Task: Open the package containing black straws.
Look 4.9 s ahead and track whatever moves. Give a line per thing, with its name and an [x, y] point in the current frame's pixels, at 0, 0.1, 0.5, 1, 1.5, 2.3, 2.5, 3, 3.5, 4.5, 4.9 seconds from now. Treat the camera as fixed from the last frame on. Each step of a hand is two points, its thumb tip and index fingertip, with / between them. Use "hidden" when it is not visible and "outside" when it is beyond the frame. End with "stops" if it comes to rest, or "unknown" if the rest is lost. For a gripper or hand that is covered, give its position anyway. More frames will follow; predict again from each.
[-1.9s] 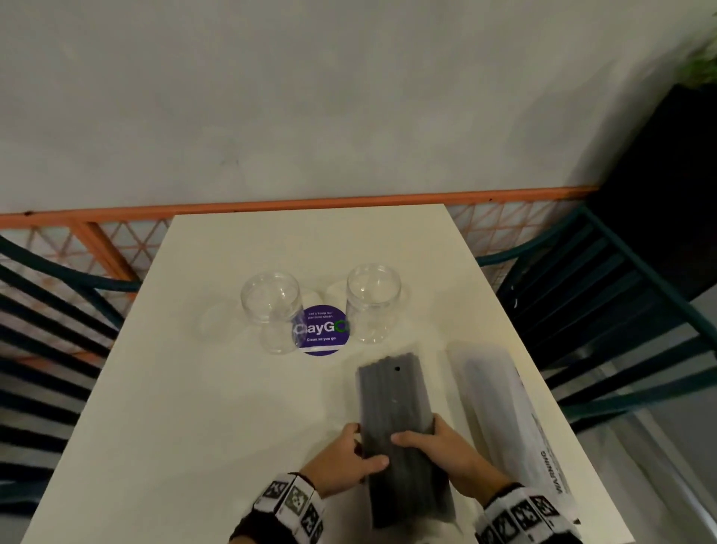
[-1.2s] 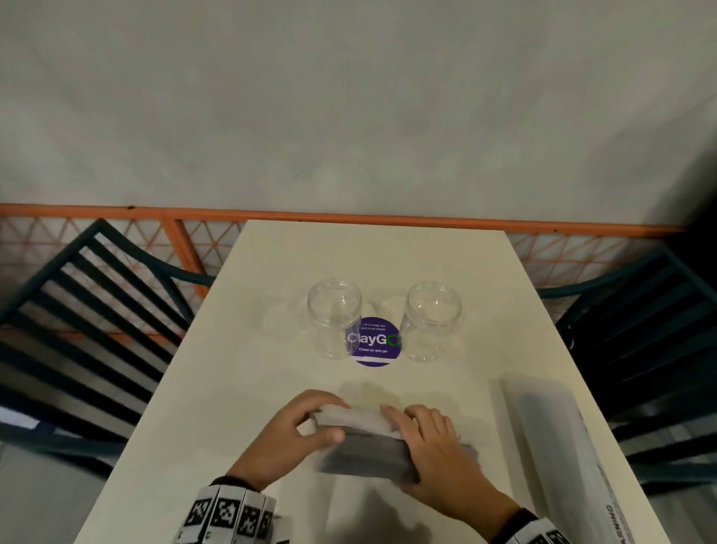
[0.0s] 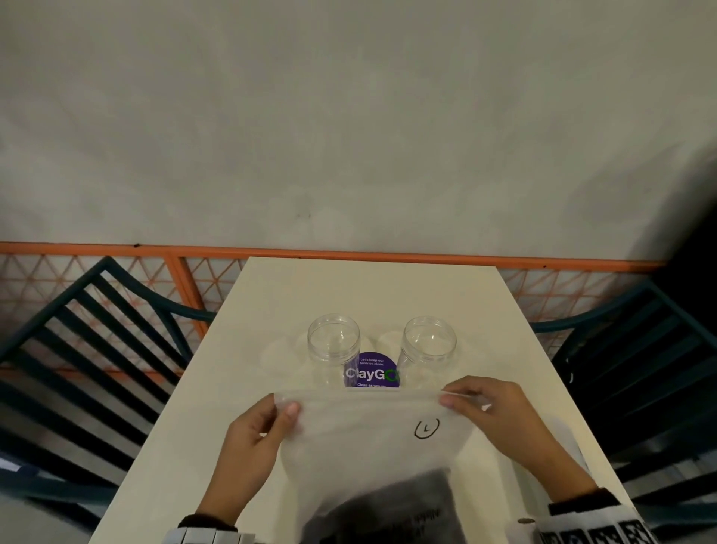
frosted plastic bag with black logo: [375, 471] [372, 469] [376, 470] [319, 463] [392, 474] [396, 479] [396, 461] [393, 456] [368, 442] [375, 429] [373, 439]
bundle of black straws: [387, 514] [382, 510] [390, 507] [401, 509] [384, 523] [390, 519] [388, 512] [386, 505] [368, 482] [370, 455] [372, 476]
left hand: [298, 405]/[306, 412] [292, 404]/[294, 413] [390, 405]/[392, 392] [433, 413]/[427, 414] [336, 389]/[333, 386] [320, 382]/[316, 390] [339, 381]/[346, 371] [369, 438]/[365, 432] [300, 387]/[308, 368] [310, 403]/[298, 388] [321, 406]/[336, 421]
right hand: [441, 402]/[440, 402] [453, 400]/[451, 397] [442, 412]/[446, 405] [432, 413]/[443, 393] [492, 395]/[508, 392] [489, 426]/[464, 424] [468, 411]/[463, 408] [435, 365]/[463, 354] [436, 374]/[435, 374] [458, 400]/[459, 392] [429, 422]/[422, 402]

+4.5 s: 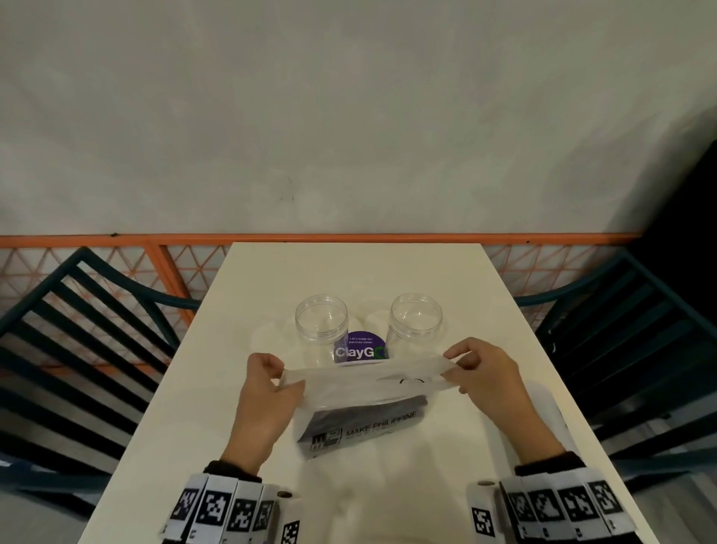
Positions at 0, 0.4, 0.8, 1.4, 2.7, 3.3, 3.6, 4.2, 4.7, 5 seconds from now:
frosted plastic bag with black logo: [364, 400] [363, 410] [364, 419] [362, 417] [357, 439] [362, 445] [363, 441] [358, 433] [363, 446] [367, 447]
bundle of black straws: [361, 425] [363, 444] [362, 448] [358, 441] [357, 458] [362, 430] [361, 425] [344, 420] [363, 438] [369, 440]
left hand: [300, 379]/[287, 365] [311, 381]/[327, 395] [297, 384]/[297, 393] [296, 403]/[287, 405] [298, 421]/[287, 427] [303, 411]/[315, 422] [294, 426]/[294, 436] [285, 410]/[278, 405] [312, 447]/[297, 423] [315, 441]/[293, 425]
right hand: [444, 369]/[445, 362] [417, 391]/[410, 372] [432, 388]/[444, 382] [439, 370]/[451, 370] [428, 405]/[428, 417] [418, 417]/[417, 424] [422, 409]/[430, 406] [417, 418]/[430, 418] [427, 428]/[441, 417] [442, 420]/[445, 408]

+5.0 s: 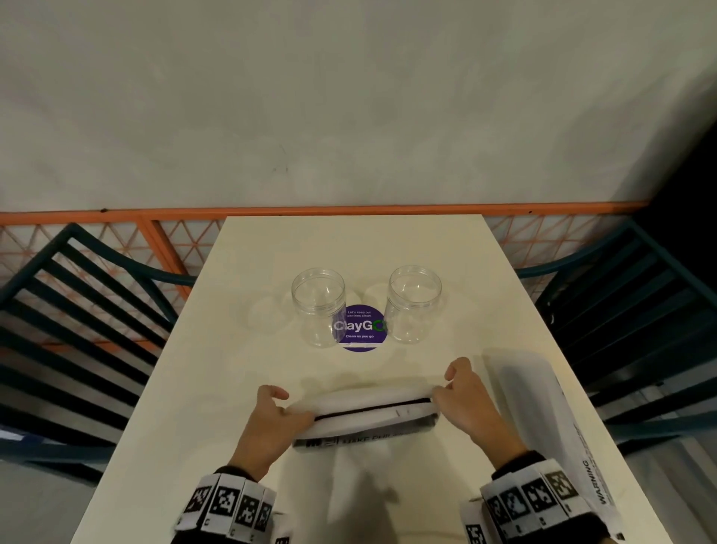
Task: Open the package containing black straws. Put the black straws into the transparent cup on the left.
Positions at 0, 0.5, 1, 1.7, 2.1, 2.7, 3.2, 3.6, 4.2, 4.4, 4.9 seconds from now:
frosted plastic bag with black logo: [365, 417] [360, 415] [361, 415] [338, 406] [350, 377] [366, 393] [365, 393] [368, 394] [366, 400] [367, 398] [364, 411]
bundle of black straws: [367, 411] [360, 400] [362, 400] [351, 381] [345, 366] [362, 379] [377, 379] [387, 379] [393, 380] [393, 377] [397, 381]
left hand: [313, 412]/[291, 397] [300, 403]/[328, 400] [289, 402]/[317, 388] [333, 375]/[353, 356] [339, 394]/[314, 309] [318, 375]/[315, 381] [324, 368]/[316, 367] [337, 377]/[334, 365] [333, 372]/[321, 372] [348, 383]/[343, 343] [331, 375]/[335, 376]
right hand: [440, 390]/[443, 379] [419, 389]/[399, 386] [422, 396]/[408, 375] [336, 391]/[325, 364] [364, 375]/[362, 340] [383, 394]/[385, 361] [381, 395]/[381, 360] [386, 385]/[388, 354] [376, 394]/[379, 364] [381, 389]/[385, 364] [373, 397]/[377, 357]

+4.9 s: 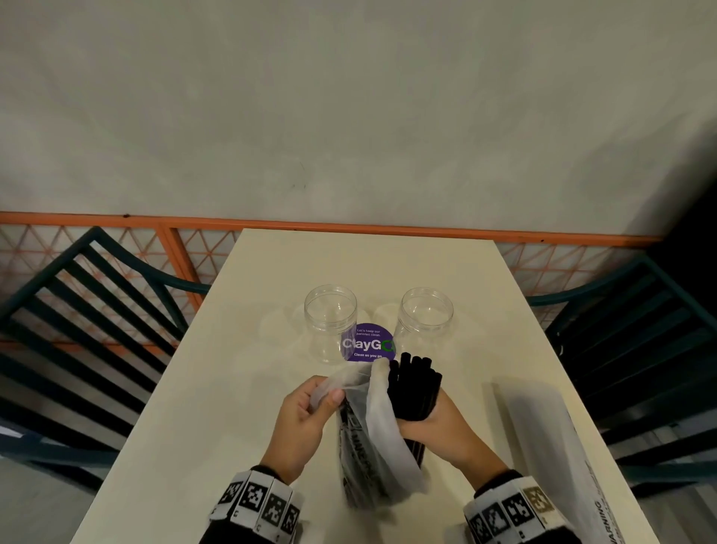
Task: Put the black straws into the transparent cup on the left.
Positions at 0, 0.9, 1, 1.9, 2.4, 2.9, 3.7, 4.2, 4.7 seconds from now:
frosted plastic bag with black logo: [373, 433] [380, 428] [380, 427] [370, 420] [352, 429] [350, 437] [345, 445] [351, 426] [369, 417]
bundle of black straws: [408, 404] [417, 399] [420, 397] [411, 398] [390, 398] [377, 398] [371, 404] [366, 380] [366, 361]
left hand: [342, 394]/[345, 394] [351, 397]/[362, 389] [360, 410]/[364, 392] [356, 395]/[359, 377] [324, 377]/[321, 371] [328, 364]/[337, 384] [327, 347]/[337, 363] [321, 378]/[324, 348] [346, 401]/[322, 376]
right hand: [383, 419]/[387, 378] [398, 416]/[400, 372] [399, 416]/[400, 369] [384, 419]/[396, 377] [368, 431]/[379, 372] [359, 448]/[367, 382] [350, 454]/[355, 386] [373, 448]/[369, 397] [388, 406]/[411, 398]

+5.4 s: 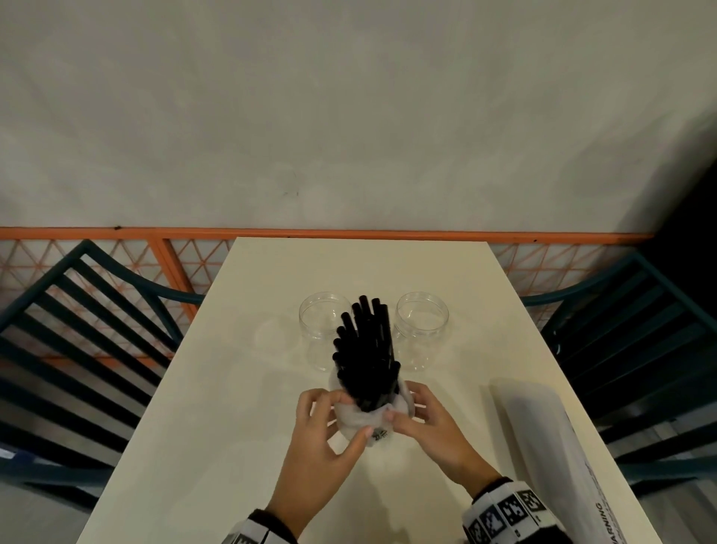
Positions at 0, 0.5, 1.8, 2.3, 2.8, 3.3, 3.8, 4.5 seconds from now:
frosted plastic bag with black logo: [367, 419] [364, 459] [380, 432] [384, 421] [405, 257] [363, 223] [358, 227] [331, 249]
bundle of black straws: [366, 361] [371, 384] [392, 351] [381, 384] [365, 285] [349, 272] [345, 279] [329, 285]
left hand: [374, 434]/[359, 405] [397, 435]/[327, 323] [405, 364]/[420, 340] [384, 344]/[394, 313] [357, 320]/[317, 259] [357, 315]/[302, 280] [348, 315]/[306, 295] [342, 320]/[314, 292]
right hand: [382, 411]/[390, 386] [396, 420]/[384, 413] [392, 417]/[384, 400] [394, 403]/[390, 398] [406, 267]/[399, 248] [355, 254]/[348, 244] [341, 263]/[333, 254] [329, 310]/[320, 306]

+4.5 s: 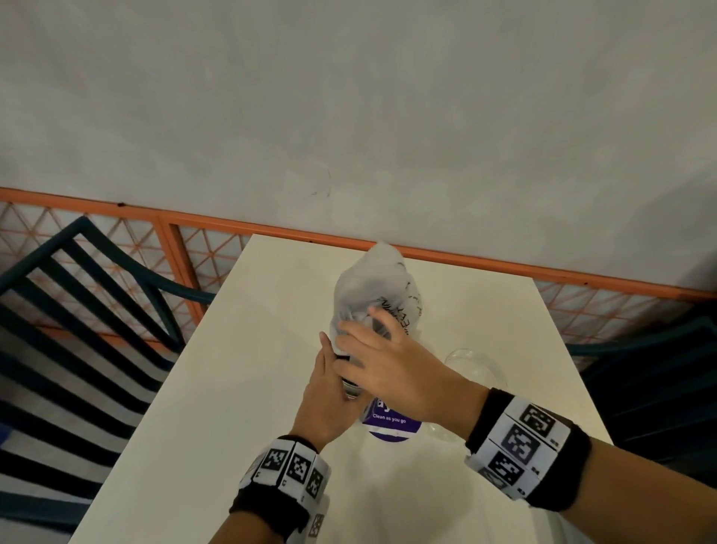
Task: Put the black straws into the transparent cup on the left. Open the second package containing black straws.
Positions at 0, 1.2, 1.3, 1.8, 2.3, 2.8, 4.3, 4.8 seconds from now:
frosted plastic bag with black logo: [378, 294] [423, 427] [415, 446] outside outside outside [239, 521] [239, 521]
bundle of black straws: [361, 325] [359, 356] stops
left hand: [378, 385]/[343, 334] [388, 470]/[396, 464] [358, 491]/[365, 470] outside outside outside outside outside/[444, 522]
right hand: [367, 375]/[355, 367] [507, 505]/[499, 453] [501, 524]/[500, 465] outside outside outside outside outside

